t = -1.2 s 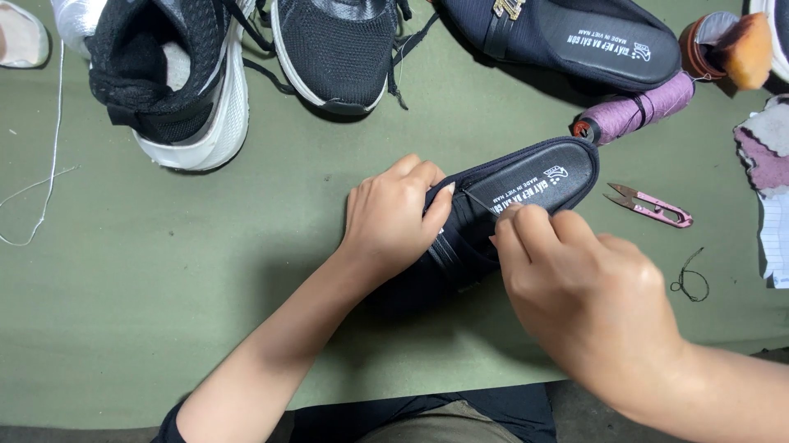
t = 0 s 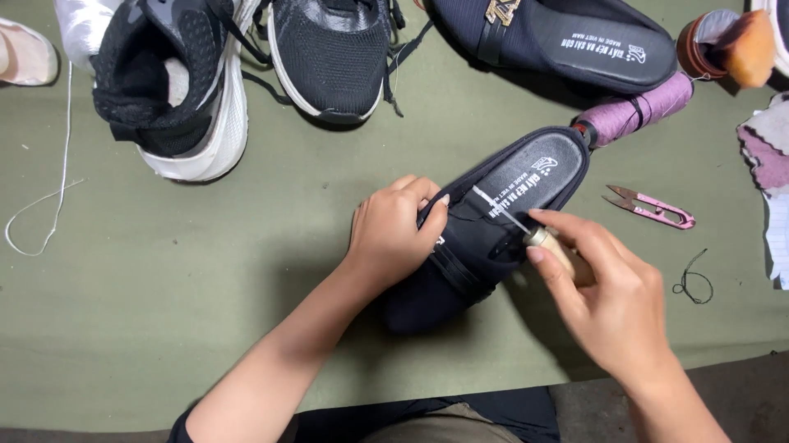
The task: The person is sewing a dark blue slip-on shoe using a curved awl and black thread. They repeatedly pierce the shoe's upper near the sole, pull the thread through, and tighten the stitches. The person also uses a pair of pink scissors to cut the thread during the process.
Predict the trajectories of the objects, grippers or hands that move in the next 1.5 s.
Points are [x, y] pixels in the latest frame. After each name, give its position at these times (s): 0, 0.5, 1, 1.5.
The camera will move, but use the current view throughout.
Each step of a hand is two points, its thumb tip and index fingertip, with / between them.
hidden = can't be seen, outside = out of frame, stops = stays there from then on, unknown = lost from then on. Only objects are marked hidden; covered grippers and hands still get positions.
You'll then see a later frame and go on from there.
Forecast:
wooden-handled awl: [542, 240] [509, 236] [505, 218] [504, 210]
right hand: [536, 248]/[534, 221] [527, 252]/[529, 230] [529, 224]/[558, 242] [527, 219]/[570, 221]

